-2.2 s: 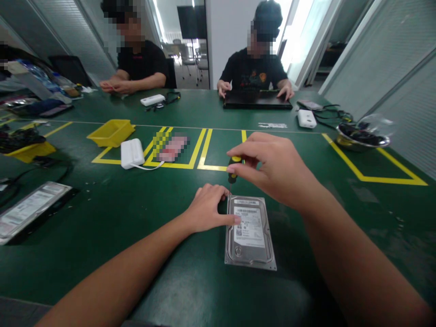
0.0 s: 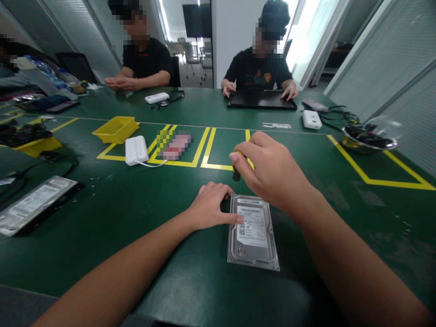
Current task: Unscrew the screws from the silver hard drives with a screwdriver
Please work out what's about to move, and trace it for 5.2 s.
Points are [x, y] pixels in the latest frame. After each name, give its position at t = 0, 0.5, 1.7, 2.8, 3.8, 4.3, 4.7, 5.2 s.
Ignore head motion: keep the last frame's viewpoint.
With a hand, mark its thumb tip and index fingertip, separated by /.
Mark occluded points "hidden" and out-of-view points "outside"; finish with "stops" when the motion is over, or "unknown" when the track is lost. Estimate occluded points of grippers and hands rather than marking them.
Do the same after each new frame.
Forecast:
black and yellow screwdriver: [236, 174] [238, 173] [238, 175] [239, 173] [242, 163] [242, 169] [267, 183] [297, 200]
left hand: [245, 222]/[232, 199] [244, 221]/[233, 198] [229, 195]/[232, 194] [230, 193]/[231, 196] [231, 193]/[231, 196] [230, 194]/[231, 194] [239, 207]/[235, 191] [249, 228]/[237, 197]
right hand: [234, 156]/[237, 159] [251, 159]/[228, 163] [226, 160]/[243, 158] [246, 159]/[233, 159] [230, 157]/[244, 156] [232, 164]/[245, 165] unknown

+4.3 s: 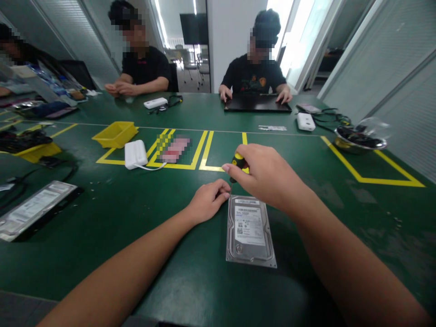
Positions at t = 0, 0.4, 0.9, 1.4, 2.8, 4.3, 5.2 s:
black and yellow screwdriver: [236, 169] [260, 182] [289, 197] [282, 189] stops
left hand: [227, 194]/[228, 194] [236, 206]/[232, 191] [246, 226]/[234, 198] [246, 224]/[235, 197] [242, 222]/[232, 197] stops

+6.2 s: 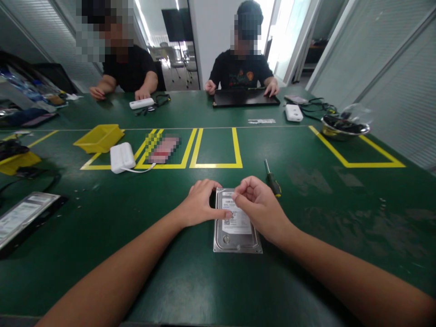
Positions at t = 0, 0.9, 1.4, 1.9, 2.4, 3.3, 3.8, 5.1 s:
left hand: [231, 216]/[222, 191] [230, 200]/[230, 200] [230, 204]/[230, 202] [230, 204]/[231, 202] [220, 196]/[227, 194] [216, 189]/[220, 189] [219, 191]/[223, 190] [236, 188]/[236, 189]
right hand: [232, 196]/[241, 193] [234, 201]/[242, 201] [233, 201]/[240, 202] [233, 201]/[240, 201] [235, 201]/[236, 196] [220, 255]/[221, 216] [220, 253]/[221, 215] [221, 255]/[219, 221]

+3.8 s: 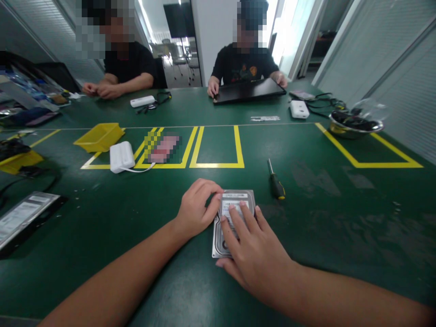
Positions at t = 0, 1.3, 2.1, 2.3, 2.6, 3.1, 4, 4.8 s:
left hand: [218, 195]/[222, 194] [235, 192]/[236, 194] [250, 191]/[251, 191] [251, 192]/[252, 192] [251, 194]/[252, 193] [250, 195]/[252, 192] [253, 196]/[250, 193] [249, 183]/[248, 183]

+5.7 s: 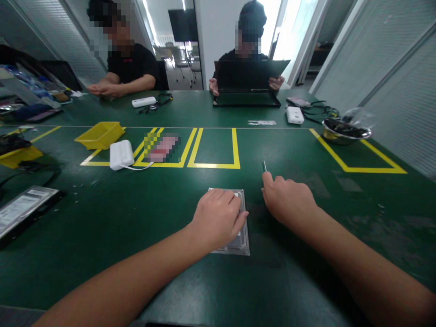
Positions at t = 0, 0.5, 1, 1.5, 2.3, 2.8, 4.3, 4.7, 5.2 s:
black and yellow screwdriver: [266, 171] [266, 167] [271, 153] [264, 157] [255, 161] [256, 161] [248, 160] [245, 159] [242, 158]
right hand: [266, 186]/[269, 184] [267, 181]/[267, 180] [273, 150]/[268, 146] [270, 150]/[268, 144] [259, 158]/[258, 152] [260, 158]/[259, 152] [257, 155]/[248, 150] [248, 153]/[248, 151] [254, 156]/[246, 153]

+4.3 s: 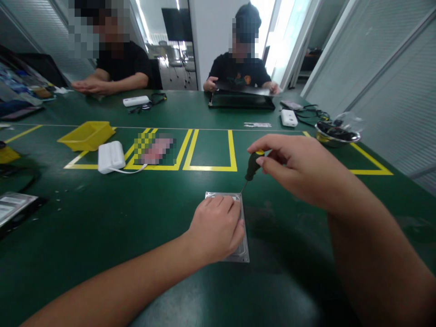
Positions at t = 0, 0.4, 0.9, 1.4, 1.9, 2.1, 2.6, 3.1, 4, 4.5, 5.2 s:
right hand: [259, 161]/[249, 156] [250, 158]/[249, 156] [255, 162]/[246, 159] [262, 160]/[247, 161] [258, 160]/[251, 159] [253, 159]/[252, 162] [260, 156]/[254, 157] [267, 156]/[249, 159] [260, 157]/[251, 157] [268, 158]/[246, 160] [269, 160]/[260, 165]

